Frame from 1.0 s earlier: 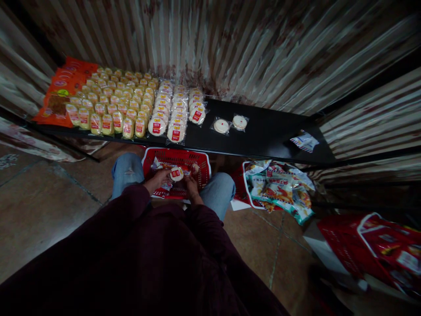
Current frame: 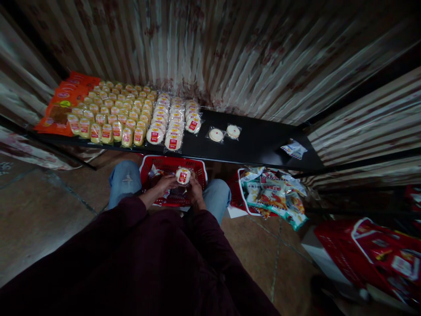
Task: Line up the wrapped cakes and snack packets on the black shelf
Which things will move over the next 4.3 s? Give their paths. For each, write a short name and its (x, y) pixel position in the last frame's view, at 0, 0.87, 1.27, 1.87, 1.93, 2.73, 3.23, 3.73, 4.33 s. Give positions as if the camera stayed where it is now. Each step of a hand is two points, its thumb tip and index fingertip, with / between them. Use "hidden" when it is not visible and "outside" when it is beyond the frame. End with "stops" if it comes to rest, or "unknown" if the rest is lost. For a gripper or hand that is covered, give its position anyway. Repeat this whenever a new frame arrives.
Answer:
round white wrapped cake with red label: (183, 176) (183, 176) (180, 176) (174, 179) (175, 179) (181, 176) (183, 176) (190, 171) (196, 158)
right hand: (189, 178)/(188, 177) (188, 179)/(188, 176) (183, 181)/(183, 176) (182, 182)/(182, 178) (182, 183)/(182, 179) (183, 182)/(180, 182) unknown

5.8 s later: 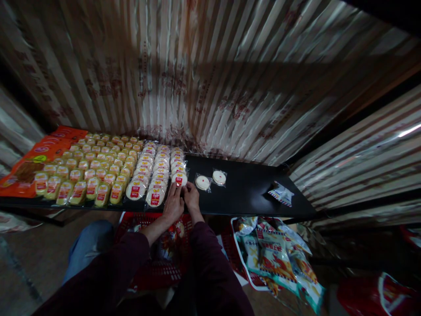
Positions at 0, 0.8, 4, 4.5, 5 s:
round white wrapped cake with red label: hidden hidden (171, 229) (157, 243) (159, 240)
right hand: (185, 188)/(184, 183) (186, 181)/(186, 174) (174, 234)/(175, 231) unknown

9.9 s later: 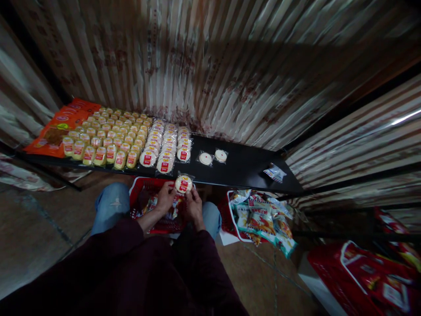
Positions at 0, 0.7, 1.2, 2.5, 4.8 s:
round white wrapped cake with red label: (184, 184) (189, 167) (187, 160) (185, 159) (184, 159)
left hand: (176, 190)/(175, 185) (180, 176)/(181, 169) (183, 176)/(187, 165) (182, 176)/(187, 166) (151, 208)/(154, 207)

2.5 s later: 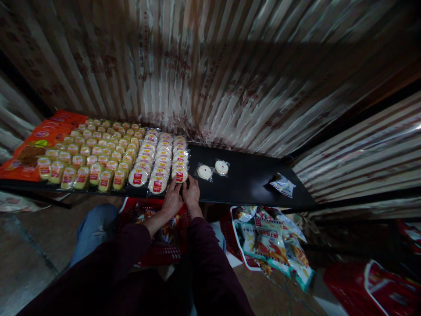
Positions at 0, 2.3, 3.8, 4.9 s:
round white wrapped cake with red label and red dot: (205, 172) (205, 172) (205, 172) (197, 191)
round white wrapped cake with red dot: (222, 168) (222, 168) (222, 168) (212, 181)
left hand: (177, 196)/(183, 183) (143, 232)/(146, 231) unknown
right hand: (186, 183)/(188, 174) (161, 229)/(161, 225) (178, 210)/(176, 205) (211, 190)/(210, 182)

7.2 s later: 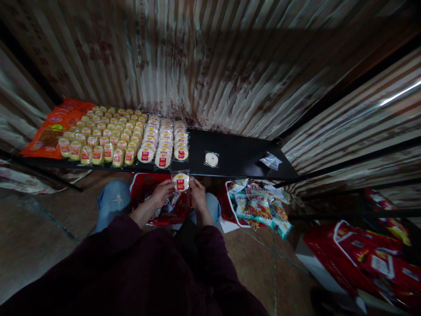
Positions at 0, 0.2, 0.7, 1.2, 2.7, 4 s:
round white wrapped cake with red label and red dot: (181, 182) (181, 181) (181, 180) (182, 178) (188, 178) (157, 165)
right hand: (189, 178)/(187, 178) (188, 180)/(186, 181) (188, 180)/(186, 181) (188, 181)/(186, 178) (188, 184)/(188, 177) (161, 169)/(160, 164)

